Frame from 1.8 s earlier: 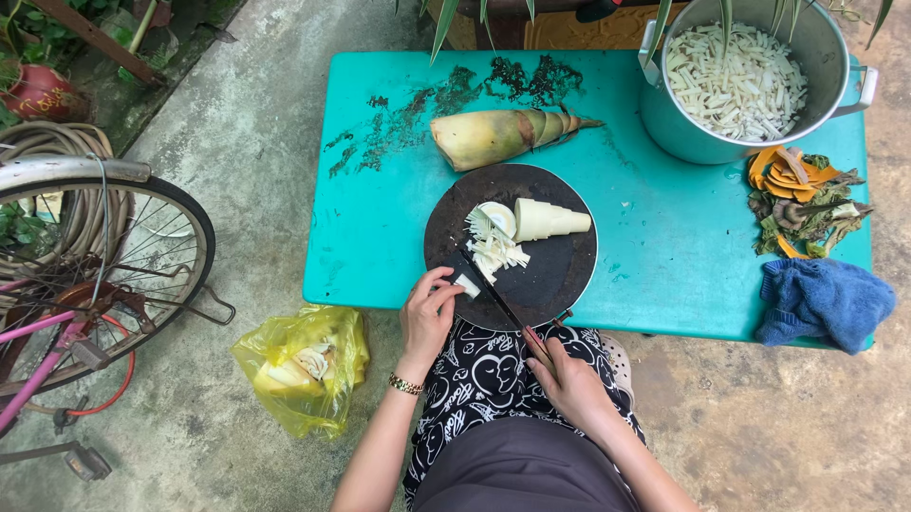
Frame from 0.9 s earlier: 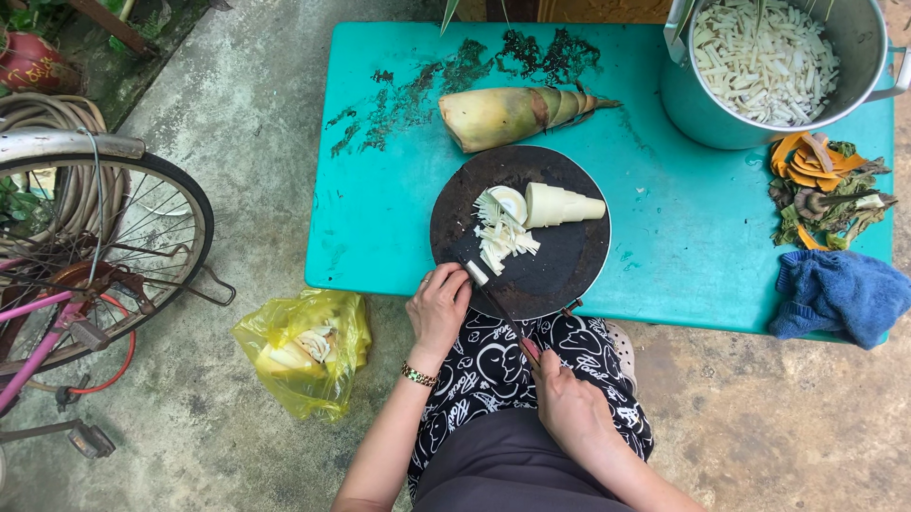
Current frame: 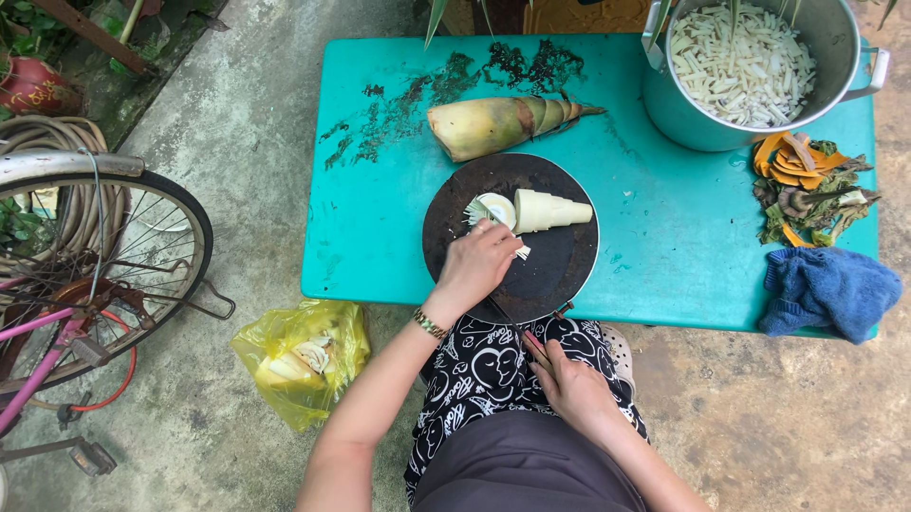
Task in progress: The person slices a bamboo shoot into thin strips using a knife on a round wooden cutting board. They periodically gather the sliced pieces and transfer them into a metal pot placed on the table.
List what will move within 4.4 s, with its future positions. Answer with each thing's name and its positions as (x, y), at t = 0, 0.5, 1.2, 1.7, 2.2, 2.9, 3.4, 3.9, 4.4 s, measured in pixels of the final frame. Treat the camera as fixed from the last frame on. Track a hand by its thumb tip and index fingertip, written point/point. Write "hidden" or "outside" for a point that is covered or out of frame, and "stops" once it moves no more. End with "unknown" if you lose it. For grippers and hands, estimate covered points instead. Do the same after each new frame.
knife with dark blade and wooden handle: (514, 324) (511, 326) (499, 326) (493, 325) (503, 324) (518, 319) (504, 318) (496, 312) (497, 323)
small white bamboo slice: hidden hidden (458, 279) (456, 276) (471, 262) hidden hidden hidden hidden
small comb-like bamboo slice: hidden hidden hidden hidden hidden (447, 242) (464, 273) stops
left hand: (511, 257)/(516, 249) (490, 253)/(487, 239) (452, 289)/(448, 282) (451, 291)/(448, 280) (443, 249)/(444, 236) (440, 242)/(440, 231) (456, 281)/(451, 272) (459, 287)/(454, 279) (469, 217)/(468, 204)
right hand: (536, 367)/(550, 352) (532, 369)/(545, 350) (517, 371)/(533, 364) (510, 365)/(525, 357) (527, 373)/(539, 364) (542, 373)/(558, 370) (527, 359)/(545, 352) (516, 349)/(530, 337) (523, 370)/(536, 353)

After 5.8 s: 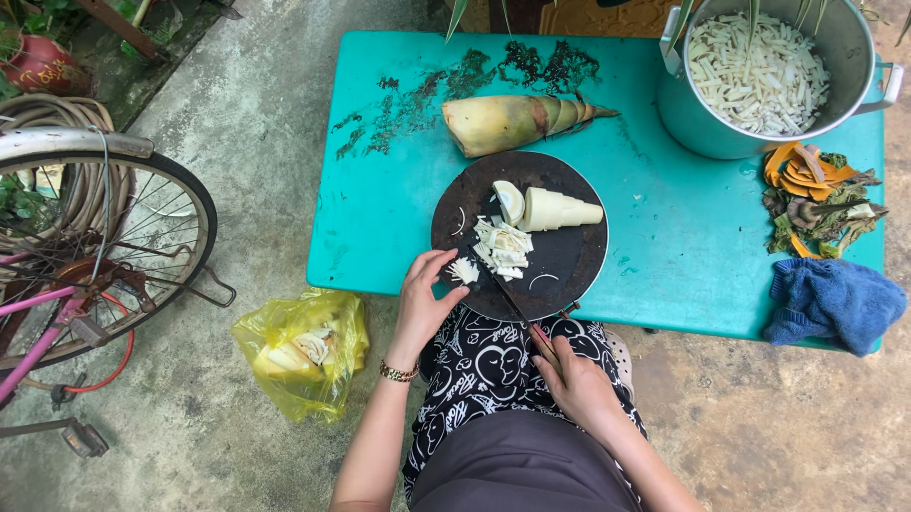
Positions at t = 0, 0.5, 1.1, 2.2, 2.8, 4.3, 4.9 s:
knife with dark blade and wooden handle: (521, 317) (522, 328) (516, 327) (515, 328) (515, 336) (525, 320) (514, 316)
small fan-shaped bamboo slice: (463, 270) (472, 276) (478, 279) (488, 279) hidden hidden hidden
left hand: (464, 290)/(455, 252) (471, 287)/(464, 271) (467, 287)/(469, 282) (474, 250)/(473, 241) (514, 246)/(515, 233) (477, 285)/(473, 272) (475, 285)/(469, 270)
right hand: (539, 360)/(556, 353) (546, 385)/(562, 381) (533, 375)/(551, 368) (537, 372)/(552, 356) (534, 381)/(548, 369) (541, 362)/(560, 355) (529, 349)/(545, 341)

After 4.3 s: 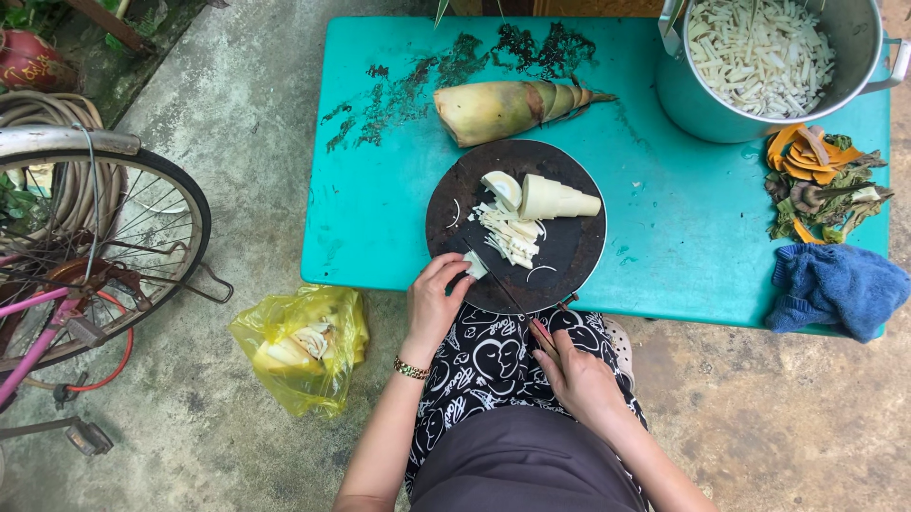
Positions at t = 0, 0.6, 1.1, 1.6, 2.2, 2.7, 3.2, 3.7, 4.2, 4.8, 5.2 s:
knife with dark blade and wooden handle: (521, 311) (510, 308) (557, 312) (591, 316) (514, 322) (544, 274) (522, 297) (517, 308) (522, 306) (526, 305) (511, 309)
half-round chunk of peeled bamboo shoot: (503, 188) (503, 188) (503, 188) (503, 188) (487, 180) (453, 252) (471, 265) (464, 260) (466, 260) (463, 267) (449, 262)
left hand: (471, 278)/(466, 265) (468, 278)/(462, 263) (487, 283)/(471, 246) (479, 241)/(478, 222) (486, 184)/(494, 160) (457, 255)/(448, 235) (484, 279)/(461, 246) (463, 267)/(451, 240) (478, 275)/(453, 240) (471, 279)/(448, 257) (463, 272)/(447, 249)
right hand: (539, 354)/(558, 346) (526, 341)/(542, 332) (563, 355)/(580, 348) (602, 361)/(588, 363) (542, 373)/(558, 367) (562, 317)/(580, 312) (536, 344)/(549, 335) (532, 353)/(547, 343) (534, 353)/(549, 347) (538, 357)/(553, 347) (542, 363)/(558, 336)

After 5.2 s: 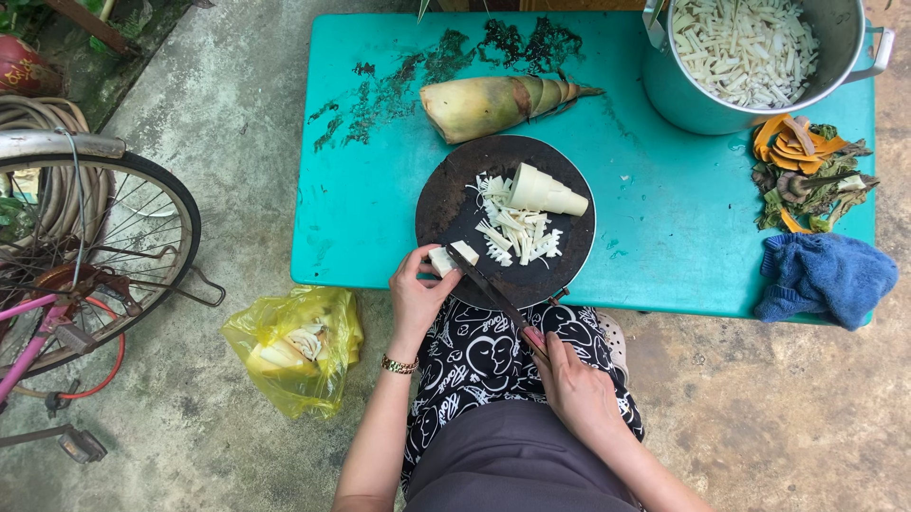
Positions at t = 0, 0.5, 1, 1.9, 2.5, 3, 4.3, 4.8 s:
knife with dark blade and wooden handle: (505, 307) (505, 302) (506, 310) (501, 308) (520, 291) (524, 299) (498, 315) (498, 312)
half-round chunk of peeled bamboo shoot: (443, 260) (449, 261) (448, 263) (446, 265) (432, 212) (453, 201) stops
left hand: (458, 270)/(441, 247) (462, 271)/(448, 248) (462, 272)/(448, 249) (458, 275)/(441, 250) (438, 224)/(417, 206) (452, 254)/(446, 249) (481, 258)/(493, 230) (482, 234)/(469, 220)
right hand: (537, 361)/(553, 334) (541, 350)/(550, 336) (536, 365)/(548, 354) (529, 353)/(540, 348) (534, 340)/(549, 334) (545, 354)/(561, 343) (520, 356)/(534, 346) (522, 350)/(539, 343)

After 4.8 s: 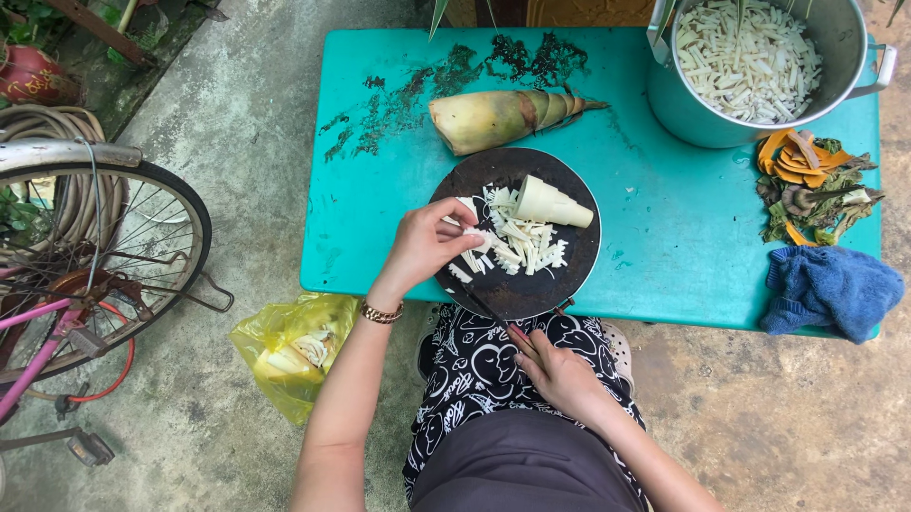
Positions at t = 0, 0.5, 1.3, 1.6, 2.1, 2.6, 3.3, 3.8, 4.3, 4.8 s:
knife with dark blade and wooden handle: (497, 320) (514, 307) (527, 301) (528, 305) (514, 307) (510, 312) (535, 306) (599, 326) (585, 318) (556, 303)
small ridged bamboo slice: hidden (438, 260) (475, 276) (473, 265) (473, 267) (475, 269) (474, 270) hidden hidden hidden
left hand: (481, 242)/(469, 229) (436, 257)/(428, 245) (480, 268)/(465, 257) (460, 263)/(452, 251) (468, 267)/(463, 262) (473, 268)/(467, 264) (471, 273)/(463, 259) (495, 279)/(473, 238) (526, 280)/(474, 193) (536, 270)/(489, 202)
right hand: (520, 357)/(536, 350) (532, 352)/(548, 343) (543, 353)/(557, 346) (545, 353)/(556, 341) (535, 359)/(549, 353) (532, 365)/(548, 359) (548, 356)/(565, 351) (599, 370)/(604, 358) (583, 351)/(577, 347) (555, 337)/(550, 330)

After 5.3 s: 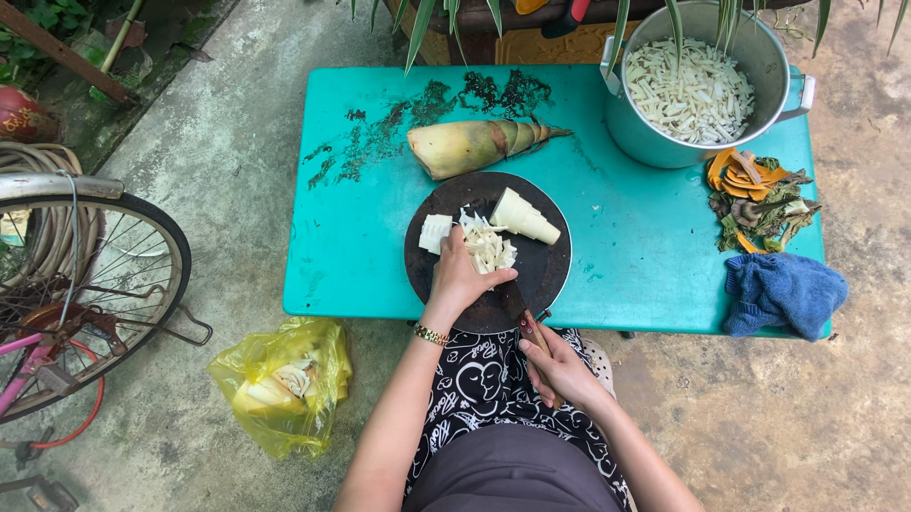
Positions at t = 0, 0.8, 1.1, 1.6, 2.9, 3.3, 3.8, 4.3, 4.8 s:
knife with dark blade and wooden handle: (520, 309) (653, 221) (737, 150) (738, 138) (698, 167) (515, 322) (516, 318) (495, 326) (490, 325)
half-round chunk of peeled bamboo shoot: (434, 233) (434, 233) (434, 233) hidden (424, 254) (419, 257) (438, 287) (444, 284) (447, 282)
pile of thin white bamboo strips: (487, 247) (642, 124) (694, 104) hidden hidden hidden hidden hidden hidden
left hand: (514, 277)/(459, 226) (650, 175)/(611, 92) (673, 128)/(677, 63) (582, 153)/(580, 122) (433, 265)/(404, 241) (428, 267)/(409, 253) (441, 296)/(429, 275) (450, 297)/(435, 272) (452, 297)/(440, 272)
right hand: (522, 344)/(517, 324) (651, 256)/(635, 261) (724, 197)/(731, 200) (728, 198)/(761, 161) (711, 237)/(717, 203) (556, 374)/(550, 341) (539, 366)/(545, 328) (521, 372)/(525, 343) (525, 369)/(526, 355)

